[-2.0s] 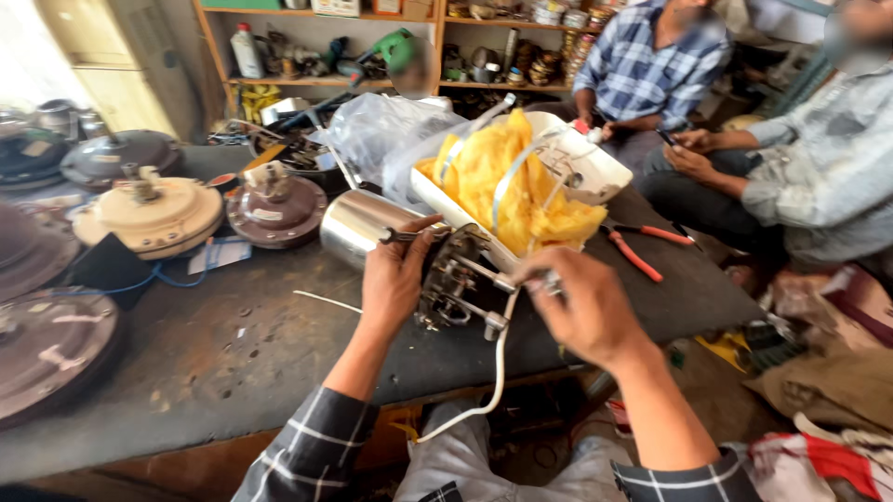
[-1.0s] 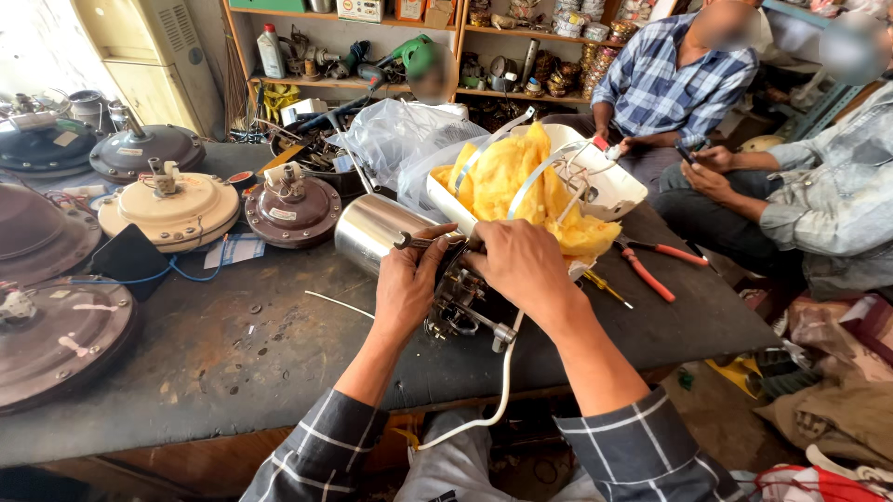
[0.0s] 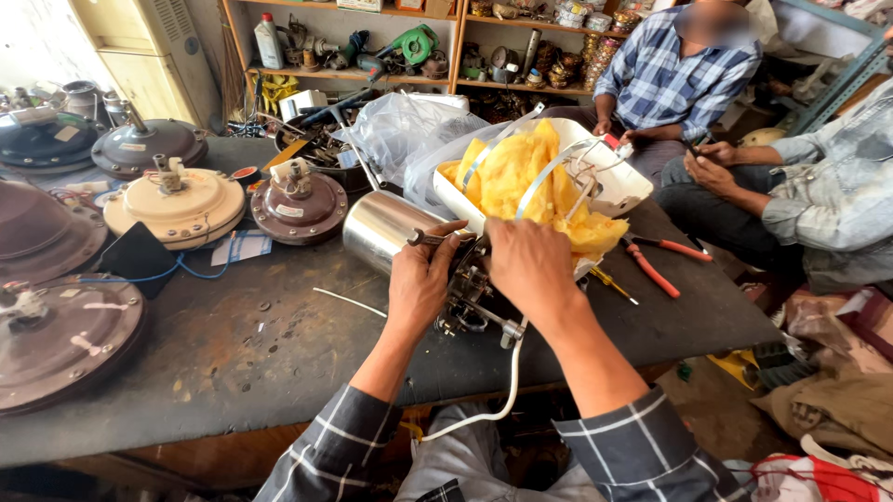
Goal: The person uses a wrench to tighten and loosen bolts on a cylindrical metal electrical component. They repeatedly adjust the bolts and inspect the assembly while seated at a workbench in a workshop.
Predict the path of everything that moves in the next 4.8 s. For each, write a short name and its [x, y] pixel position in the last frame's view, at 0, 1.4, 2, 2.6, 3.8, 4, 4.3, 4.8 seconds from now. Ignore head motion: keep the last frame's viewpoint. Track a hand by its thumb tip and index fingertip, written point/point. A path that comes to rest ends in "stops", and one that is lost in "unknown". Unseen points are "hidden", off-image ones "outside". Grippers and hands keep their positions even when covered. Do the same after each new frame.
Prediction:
right hand: [498, 245]/[502, 246] [478, 256]/[487, 245] [486, 262]/[495, 244] [475, 254]/[488, 242] stops

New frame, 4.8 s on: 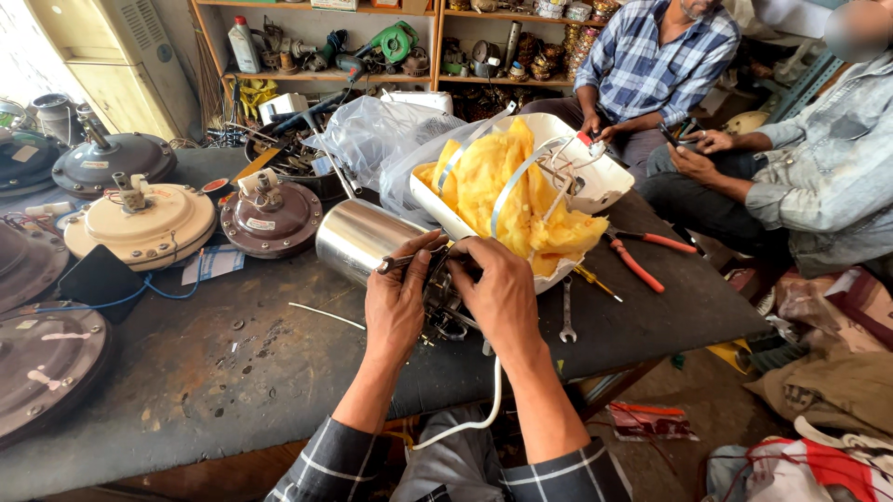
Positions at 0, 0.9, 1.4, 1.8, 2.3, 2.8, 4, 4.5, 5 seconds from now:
dark steel wrench: [403, 261] [401, 260] [403, 259] [402, 260] [396, 259] [386, 254] [376, 291] [394, 270] [391, 283]
left hand: [424, 249]/[437, 233] [423, 249]/[437, 234] [423, 250]/[437, 234] [422, 251]/[434, 237] [413, 248]/[430, 235] [401, 243]/[417, 230] [394, 280]/[409, 261] [411, 263]/[428, 254] [411, 275]/[425, 262]
right hand: [449, 263]/[456, 247] [451, 265]/[452, 248] [455, 264]/[457, 251] [463, 267]/[471, 259] [628, 243]/[635, 239] [599, 168]/[601, 163] [565, 378]/[564, 369] [545, 389]/[541, 377] [571, 341]/[573, 318]

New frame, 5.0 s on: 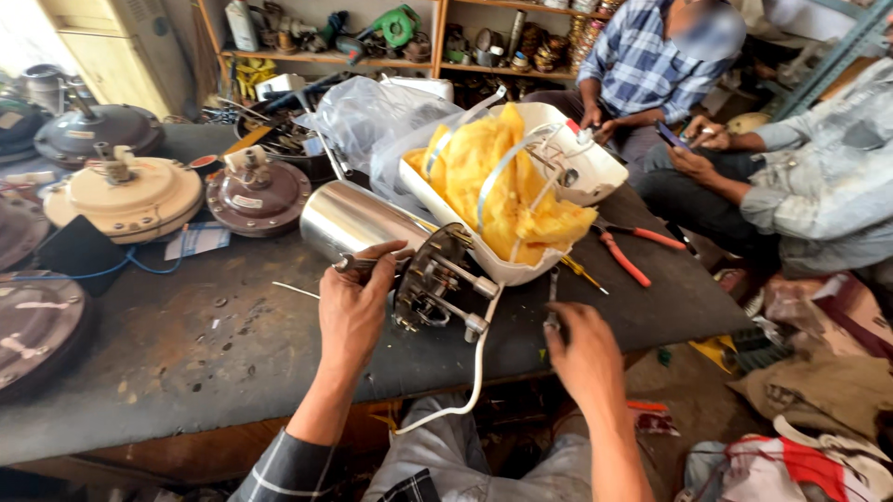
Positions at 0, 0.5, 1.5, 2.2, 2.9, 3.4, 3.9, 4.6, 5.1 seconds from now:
dark steel wrench: [368, 262] [368, 258] [375, 255] [373, 259] [375, 250] [431, 218] [393, 190] [351, 200] [413, 248]
silver open-end wrench: [553, 296] [550, 322] [472, 244] [466, 216] [446, 214] [467, 202] [476, 199] [472, 188] [475, 189]
left hand: [388, 255]/[404, 243] [372, 240]/[397, 232] [378, 238]/[401, 233] [378, 239]/[402, 237] [389, 242]/[403, 235] [447, 216]/[468, 199] [382, 164]/[429, 170] [371, 189]/[384, 188] [431, 238]/[432, 215]
right hand: [548, 328]/[551, 305] [551, 360]/[556, 341] [490, 205]/[494, 206] [462, 182]/[456, 182] [441, 181]/[443, 178] [465, 173]/[466, 169] [468, 180]/[478, 155] [459, 178]/[464, 151] [465, 181]/[468, 152]

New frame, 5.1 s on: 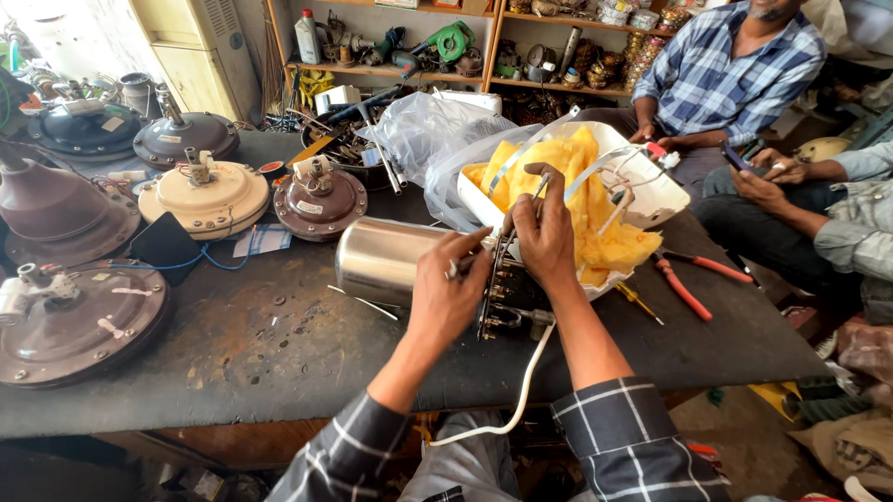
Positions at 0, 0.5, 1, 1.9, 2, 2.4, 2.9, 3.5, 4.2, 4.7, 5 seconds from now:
steel cylindrical tank with bolted flange: [433, 269] [432, 269] [434, 268] [430, 271] [428, 271] [419, 274] [417, 255] [421, 268] stops
dark steel wrench: [467, 261] [476, 293] [479, 296] [475, 296] [472, 300] [469, 310] [458, 232] [455, 229] [463, 234] [466, 221] [469, 222]
silver open-end wrench: [530, 206] [532, 204] [534, 202] [514, 217] [511, 219] [498, 227] [485, 280] [500, 301] [499, 299] [515, 326] [566, 233]
left hand: [486, 252]/[488, 229] [483, 288]/[475, 251] [492, 269]/[478, 214] [483, 276]/[462, 193] [485, 277]/[462, 195] [482, 270]/[458, 198] [475, 225]/[482, 179] [474, 196]/[478, 172] [486, 206]/[470, 174] [489, 201]/[490, 188] [490, 204]/[493, 191]
right hand: [522, 198]/[528, 170] [521, 196]/[527, 171] [519, 198]/[527, 171] [537, 156]/[530, 179] [537, 156]/[532, 180] [528, 165]/[527, 193] [478, 304]/[473, 296] [493, 319]/[493, 313] [487, 312]/[488, 308] [493, 320]/[500, 310] [574, 215]/[566, 216]

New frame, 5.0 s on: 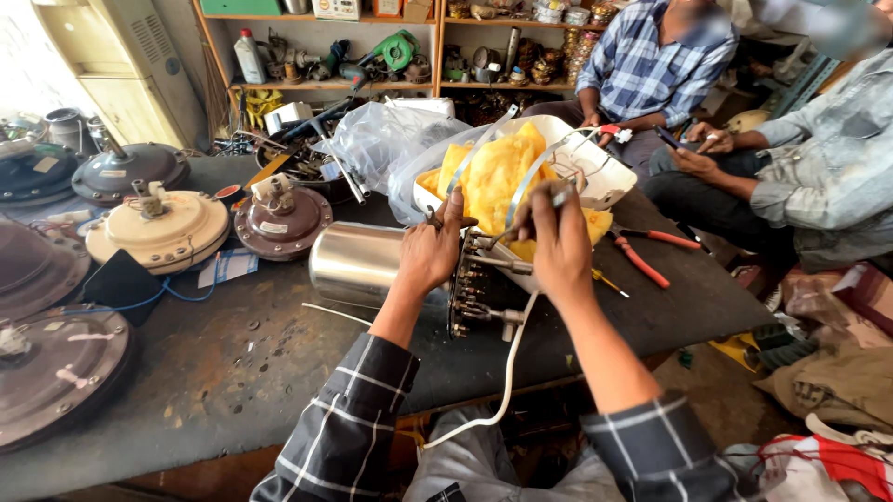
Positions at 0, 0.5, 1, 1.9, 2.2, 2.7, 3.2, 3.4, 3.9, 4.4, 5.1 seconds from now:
dark steel wrench: [437, 220] [433, 221] [438, 220] [423, 228] [425, 225] [431, 226] [433, 221] [432, 219] [431, 220] [430, 220] [406, 264]
silver open-end wrench: [530, 218] [494, 201] [486, 335] [618, 276] stops
left hand: [455, 200]/[456, 188] [453, 201]/[453, 188] [457, 200]/[455, 191] [448, 206]/[452, 189] [450, 203]/[449, 190] [454, 200]/[451, 188] [454, 201]/[453, 193] [453, 199]/[451, 191] [454, 197]/[452, 189] [454, 199]/[451, 189] [438, 220]/[440, 192]
right hand: [535, 200]/[528, 203] [495, 172]/[485, 181] [485, 333]/[475, 326] [527, 260]/[531, 250] [473, 252]/[485, 250] [496, 244]/[491, 236] [492, 236]/[493, 231] [490, 236]/[495, 238] [476, 254]/[485, 238] [474, 252]/[478, 237] [615, 269]/[618, 258]

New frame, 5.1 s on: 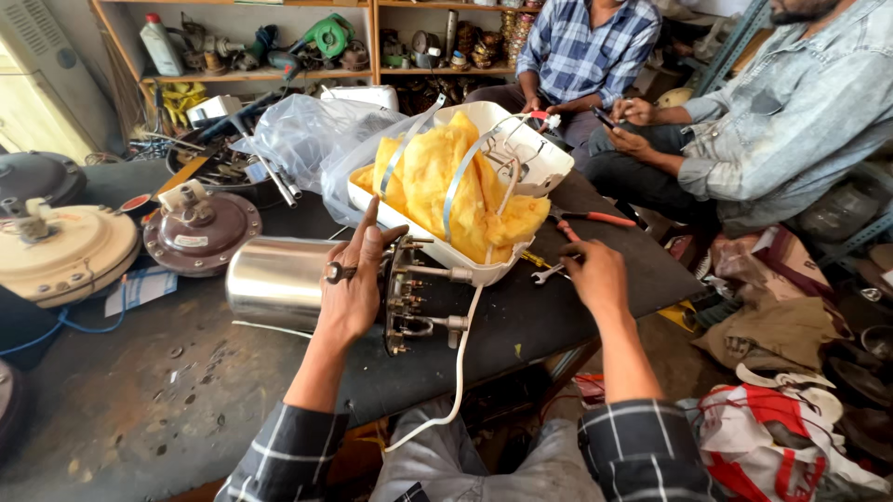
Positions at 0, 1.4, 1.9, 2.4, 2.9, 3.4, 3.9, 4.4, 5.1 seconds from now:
dark steel wrench: [342, 272] [358, 281] stops
right hand: [566, 258]/[569, 246] [408, 271]/[413, 255] [410, 272]/[414, 254] [410, 272]/[415, 255] [412, 271]/[414, 254] [409, 277]/[414, 259] [412, 273]/[410, 258] [412, 275]/[412, 254] [417, 278]/[414, 257]

